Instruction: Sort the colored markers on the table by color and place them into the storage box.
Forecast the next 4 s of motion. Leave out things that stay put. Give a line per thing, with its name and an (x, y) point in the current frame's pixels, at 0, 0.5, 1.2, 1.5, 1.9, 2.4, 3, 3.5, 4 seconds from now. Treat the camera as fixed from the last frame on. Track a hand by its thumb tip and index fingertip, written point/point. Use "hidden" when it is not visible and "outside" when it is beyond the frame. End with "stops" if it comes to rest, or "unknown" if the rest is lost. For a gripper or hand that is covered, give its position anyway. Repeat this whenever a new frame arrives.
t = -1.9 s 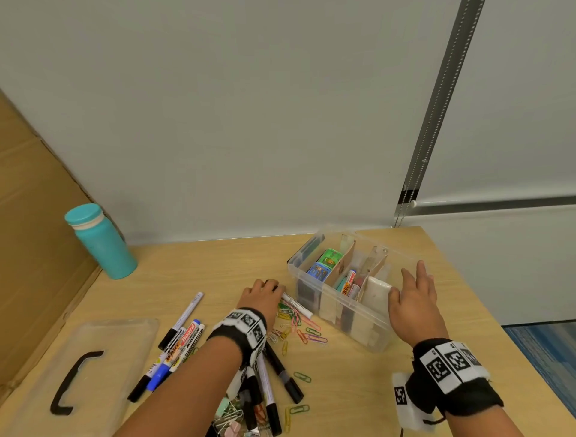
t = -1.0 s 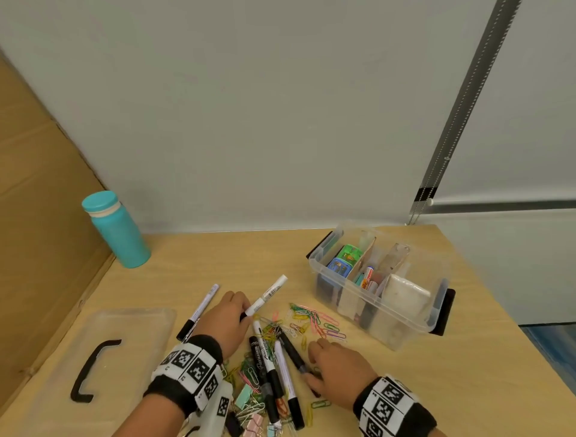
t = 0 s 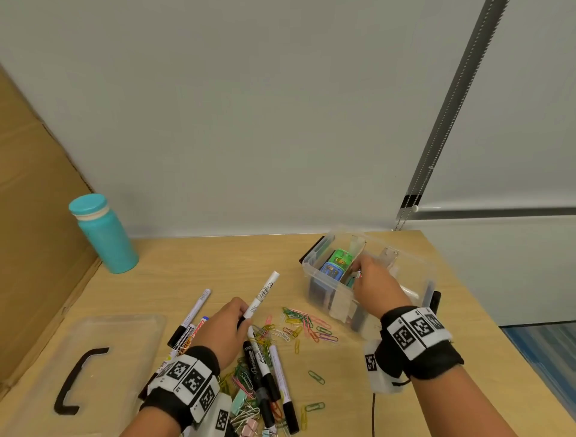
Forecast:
slim white marker: (260, 298) (280, 294) hidden hidden hidden hidden hidden hidden hidden
black and grey marker: (340, 286) (354, 278) stops
lavender-white marker with black cap: (283, 389) (283, 389) (283, 389) (283, 389) (283, 389) (284, 380) (310, 306) (384, 254) hidden
lavender-white marker with black cap: (190, 317) (190, 317) (190, 317) (190, 317) (190, 317) (195, 307) (251, 325) (255, 331) (241, 309)
left hand: (251, 317)/(249, 315) (275, 313)/(278, 305) (366, 276)/(357, 267) (330, 293)/(335, 271) (200, 324)/(200, 310) (191, 323)/(183, 317) (253, 347)/(242, 346) (259, 353)/(244, 362) (245, 325)/(230, 335)
right hand: (360, 275)/(352, 269) (412, 289)/(417, 271) (406, 294)/(424, 274) (408, 294)/(422, 275) (381, 289)/(379, 273) (276, 385)/(285, 381) (304, 326)/(310, 330) (387, 256)/(392, 249) (365, 267)/(363, 276)

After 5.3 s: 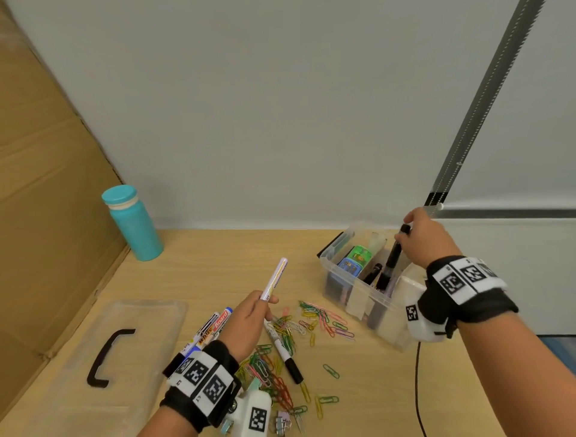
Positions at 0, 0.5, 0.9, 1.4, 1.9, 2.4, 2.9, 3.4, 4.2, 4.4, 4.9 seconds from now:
lavender-white marker with black cap: (274, 279) (280, 290) (352, 272) hidden hidden hidden hidden hidden hidden hidden hidden
black marker: (392, 258) (390, 285) stops
white marker with black cap: (284, 351) (284, 351) (284, 351) (284, 351) (284, 351) (284, 351) (268, 346) (261, 301) (263, 307) (273, 296) (405, 221)
black-capped whiteboard marker: (213, 342) (213, 342) (213, 342) (213, 342) (213, 342) (213, 342) (213, 342) (213, 342) (223, 335) (257, 316) (382, 245)
blue-capped whiteboard marker: (212, 332) (212, 332) (212, 332) (212, 332) (212, 332) (212, 332) (212, 332) (209, 324) (182, 307) (193, 301) (244, 295)
black-capped whiteboard marker: (191, 345) (191, 345) (191, 345) (191, 345) (191, 345) (191, 345) (191, 345) (192, 327) (155, 310) (167, 304) (229, 297)
left hand: (262, 297)/(277, 301) (269, 312)/(277, 321) (334, 301)/(337, 266) (386, 279)/(386, 268) (360, 299)/(373, 271) (207, 342)/(204, 321) (202, 342)/(194, 331) (205, 340)/(199, 338) (181, 318)/(181, 323) (191, 312)/(202, 310) (234, 304)/(245, 305)
right hand: (400, 233)/(408, 223) (407, 256)/(408, 253) (433, 286)/(452, 271) (438, 290)/(454, 269) (439, 290)/(452, 271) (332, 317)/(330, 314) (280, 357)/(288, 353) (266, 313)/(264, 303) (250, 315)/(238, 305) (276, 302)/(273, 296) (403, 229)/(407, 223)

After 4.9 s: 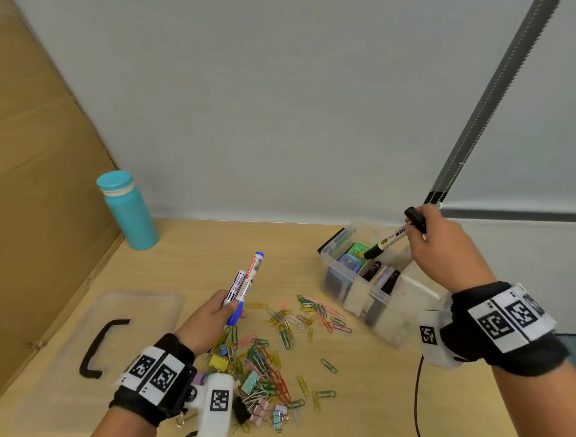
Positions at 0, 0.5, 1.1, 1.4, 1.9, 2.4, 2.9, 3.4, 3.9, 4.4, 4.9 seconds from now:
white marker with black cap: (415, 219) (400, 222) (414, 205) (399, 248) hidden hidden hidden hidden hidden hidden hidden
black-capped whiteboard marker: (387, 242) (389, 255) hidden hidden hidden hidden hidden hidden hidden hidden hidden
blue-capped whiteboard marker: (246, 288) (262, 295) (263, 302) (271, 302) (272, 299) (328, 292) (382, 263) (380, 270) stops
black-capped whiteboard marker: (233, 290) (251, 296) (253, 303) (260, 303) (262, 300) (305, 299) (287, 297) (304, 294) (398, 259) (388, 276) (388, 276)
left hand: (234, 297)/(244, 299) (250, 304)/(259, 304) (252, 312)/(262, 308) (260, 313)/(270, 306) (262, 311)/(272, 308) (312, 309)/(317, 303) (278, 311)/(291, 293) (297, 305)/(303, 279) (387, 271)/(381, 258) (375, 280)/(395, 256) (198, 333)/(208, 316)
right hand: (409, 227)/(412, 221) (399, 229)/(403, 241) (396, 209)/(399, 215) (388, 251)/(380, 248) (388, 256)/(372, 245) (344, 267)/(345, 254) (398, 241)/(402, 236) (427, 276)/(437, 262) (427, 294)/(444, 278) (428, 294)/(442, 277) (382, 282)/(378, 260)

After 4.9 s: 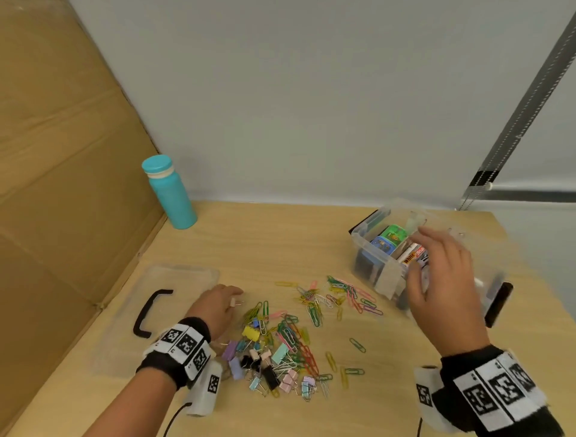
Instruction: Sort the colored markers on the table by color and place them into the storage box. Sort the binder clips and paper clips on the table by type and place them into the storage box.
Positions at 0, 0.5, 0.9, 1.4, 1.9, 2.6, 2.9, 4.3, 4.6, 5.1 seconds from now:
mint green binder clip: (280, 353) (280, 353) (278, 347) (296, 315) hidden hidden hidden hidden hidden hidden
bright yellow binder clip: (251, 333) (251, 333) (251, 333) (251, 331) (248, 313) (251, 300) (273, 299) hidden hidden hidden
left hand: (232, 306)/(242, 291) (226, 305)/(239, 300) (238, 309)/(235, 318) (261, 335)/(246, 318) (255, 316)/(247, 312) (248, 294)/(247, 307) (271, 292)/(267, 310) (473, 259)/(469, 247) (469, 270)/(471, 259) (277, 308)/(282, 297)
right hand: (416, 262)/(412, 239) (281, 358)/(282, 343) (271, 347)/(278, 332) (298, 315)/(308, 316) (311, 355)/(308, 352) (328, 356)/(324, 354) (441, 273)/(431, 269) (499, 273)/(506, 251) stops

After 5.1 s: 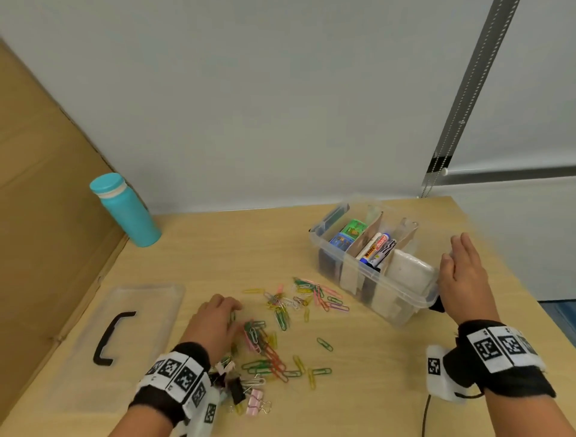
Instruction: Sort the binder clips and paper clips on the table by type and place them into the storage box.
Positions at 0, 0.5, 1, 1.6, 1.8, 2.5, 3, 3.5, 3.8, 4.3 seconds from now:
pink binder clips: (255, 402) (255, 402) (255, 387) (296, 331) (290, 336) (270, 354) (328, 306) hidden hidden hidden
black binder clip: (236, 390) (236, 390) (236, 390) (236, 390) (236, 390) (242, 357) (317, 286) (420, 249) hidden hidden
small blue binder clip: (221, 335) (221, 335) (216, 337) (195, 318) hidden hidden hidden hidden hidden hidden
left hand: (240, 317)/(245, 305) (221, 343)/(225, 327) (219, 335)/(221, 326) (198, 319)/(205, 319) (194, 323)/(196, 334) (227, 365)/(223, 354) (231, 329)/(226, 331) (257, 327)/(253, 331) (269, 333)/(267, 336) (409, 255)/(407, 245)
right hand: (447, 256)/(453, 236) (313, 303)/(309, 293) (247, 394)/(245, 365) (295, 318)/(276, 322) (263, 337)/(264, 345) (235, 374)/(237, 348) (321, 279)/(309, 281) (426, 234)/(420, 227) (444, 235)/(424, 228) (445, 271)/(450, 246)

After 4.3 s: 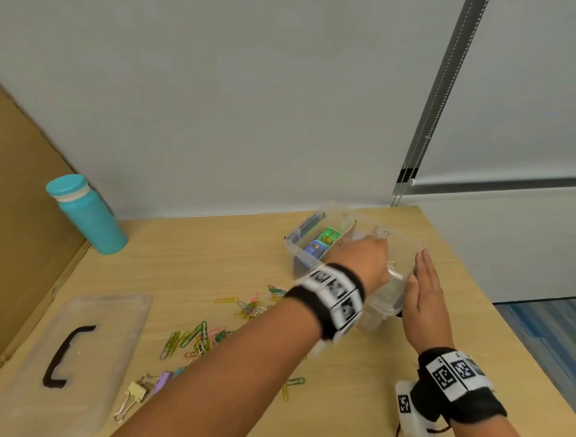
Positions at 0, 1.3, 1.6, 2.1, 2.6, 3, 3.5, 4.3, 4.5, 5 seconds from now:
black binder clip: (179, 396) (179, 396) (187, 381) (201, 355) (209, 374) (216, 390) (368, 277) hidden hidden hidden
purple binder clip: (162, 382) (162, 382) (162, 382) (162, 382) (162, 382) (164, 380) (196, 334) (304, 310) (385, 257) hidden
small purple binder clip: hidden hidden hidden (188, 405) (189, 405) (196, 387) hidden hidden hidden hidden
left hand: (380, 263)/(378, 253) (160, 363)/(162, 348) (134, 402)/(139, 381) (139, 389)/(139, 372) (158, 386)/(167, 363) (164, 389)/(164, 371) (198, 336)/(199, 334) (305, 313)/(306, 309) (382, 258)/(380, 255) (393, 257)/(400, 247)
right hand: (413, 278)/(417, 253) (236, 353)/(229, 340) (170, 420)/(161, 394) (204, 349)/(204, 354) (193, 412)/(188, 390) (194, 391)/(192, 387) (355, 254)/(350, 258) (405, 271)/(417, 249) stops

